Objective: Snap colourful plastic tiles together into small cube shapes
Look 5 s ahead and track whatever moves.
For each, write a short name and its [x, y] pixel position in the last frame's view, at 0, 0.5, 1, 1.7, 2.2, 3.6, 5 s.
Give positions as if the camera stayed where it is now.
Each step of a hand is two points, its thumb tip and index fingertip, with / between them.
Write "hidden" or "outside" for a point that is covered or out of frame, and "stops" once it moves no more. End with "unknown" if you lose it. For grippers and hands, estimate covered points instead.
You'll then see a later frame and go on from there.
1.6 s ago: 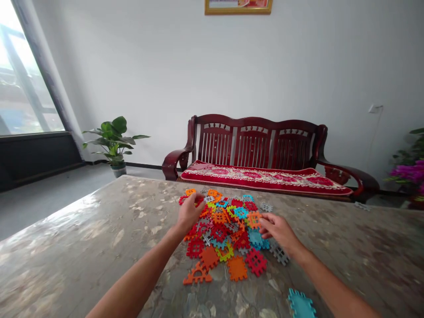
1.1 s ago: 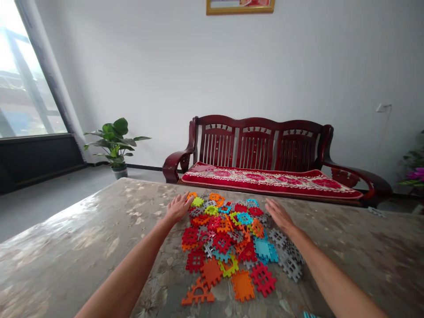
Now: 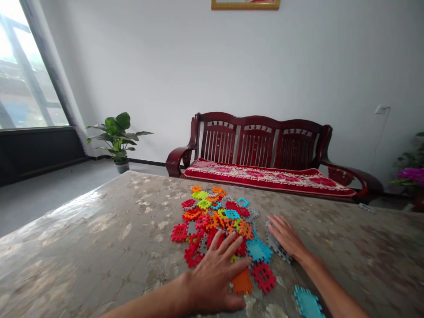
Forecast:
pile of colourful plastic tiles: [219, 231] [208, 226] [190, 223] [188, 226] [174, 222] [157, 226] [164, 230]
solid blue square tile: [308, 302] [308, 302] [308, 302] [230, 284] [183, 272] hidden [153, 278]
red window tile: [264, 276] [264, 276] [264, 276] [218, 256] hidden hidden hidden
left hand: [243, 307]/[251, 259] [199, 278]/[217, 256] [183, 272]/[200, 253] [232, 308]/[247, 286] [178, 279]/[201, 264] [224, 195]/[220, 189] [193, 195]/[191, 199]
right hand: [269, 225]/[267, 217] [234, 228]/[233, 218] [223, 216]/[216, 214] [228, 207]/[227, 201] [207, 220]/[208, 211] [234, 217]/[230, 212] [234, 221]/[228, 218]

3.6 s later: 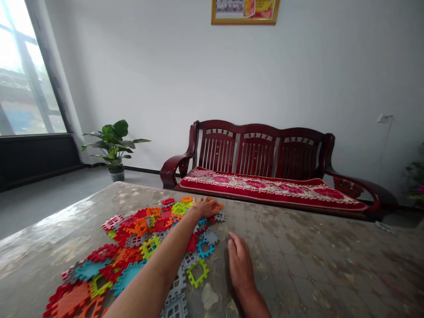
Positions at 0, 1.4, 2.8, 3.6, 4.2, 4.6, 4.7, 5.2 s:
pile of colourful plastic tiles: [139, 252] [147, 258] [127, 278] stops
grey window tile: [175, 309] [175, 309] outside outside [190, 316] [194, 309] [195, 310] [191, 316]
left hand: [221, 212]/[217, 203] [185, 212]/[183, 216] outside outside/[182, 307] outside outside/[189, 304] outside/[189, 307] outside/[187, 314]
right hand: [231, 242]/[228, 234] [232, 247]/[225, 242] [236, 266]/[228, 260] stops

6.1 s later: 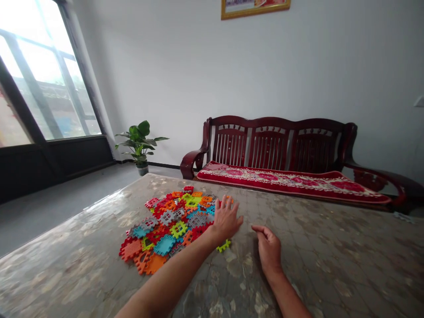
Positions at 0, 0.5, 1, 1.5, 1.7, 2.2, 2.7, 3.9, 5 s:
left hand: [242, 218]/[237, 204] [229, 210]/[227, 206] [235, 223]/[232, 213] [227, 231]/[227, 219] [217, 253]/[223, 232] [189, 270]/[201, 245] [230, 254]/[232, 230] [205, 220]/[203, 208] [185, 201]/[181, 193]

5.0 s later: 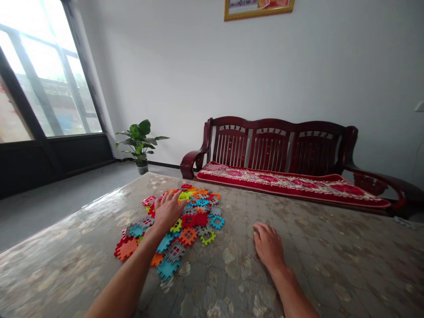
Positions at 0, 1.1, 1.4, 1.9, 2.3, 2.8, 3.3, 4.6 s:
pile of colourful plastic tiles: [176, 225] [179, 225] [184, 229] [190, 231] [194, 229] [200, 230] [211, 224] [216, 230]
solid blue square tile: [168, 267] [168, 267] [168, 267] [168, 267] [168, 267] [239, 282] [281, 264] hidden
left hand: [185, 201]/[181, 193] [158, 215]/[157, 209] [163, 219]/[161, 212] [169, 222]/[167, 214] [174, 279]/[178, 238] [210, 290]/[213, 249] [254, 274]/[250, 239] [239, 216]/[235, 211]
right hand: [258, 233]/[254, 227] [258, 233]/[253, 227] [258, 233]/[253, 227] [258, 234]/[253, 228] [258, 234]/[253, 228] [258, 234]/[252, 228] [274, 223]/[270, 219] [275, 227]/[270, 221]

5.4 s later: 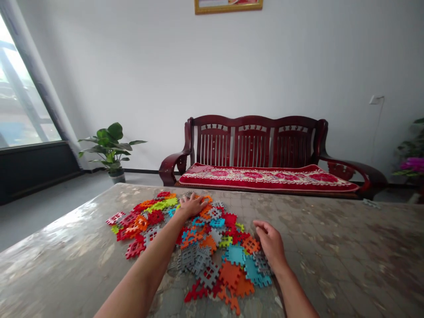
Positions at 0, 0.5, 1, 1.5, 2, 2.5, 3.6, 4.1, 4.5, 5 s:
pile of colourful plastic tiles: [198, 242] [199, 243] [202, 241] [209, 238] [209, 240] [210, 245] [213, 252] stops
right hand: [258, 228]/[253, 223] [258, 226]/[254, 221] [260, 214]/[258, 209] [265, 214]/[261, 210] [264, 215]/[259, 214] [264, 216]/[260, 214] [261, 219]/[259, 215] stops

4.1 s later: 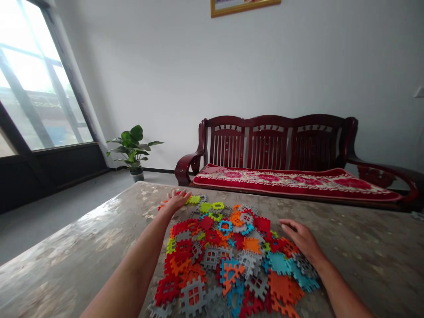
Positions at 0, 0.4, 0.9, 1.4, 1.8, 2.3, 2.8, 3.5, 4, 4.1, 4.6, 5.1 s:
pile of colourful plastic tiles: [225, 256] [226, 257] [226, 257] [226, 256] [227, 258] [227, 264] [228, 266] [236, 264] [242, 262] stops
right hand: [283, 225]/[278, 222] [282, 225]/[277, 222] [282, 226]/[277, 223] [278, 226]/[274, 218] [266, 229]/[265, 216] [262, 228]/[258, 214] [275, 216]/[268, 214] [280, 239]/[273, 235] [257, 253]/[263, 224] [256, 253]/[258, 224] [249, 224]/[250, 205] outside/[279, 249]

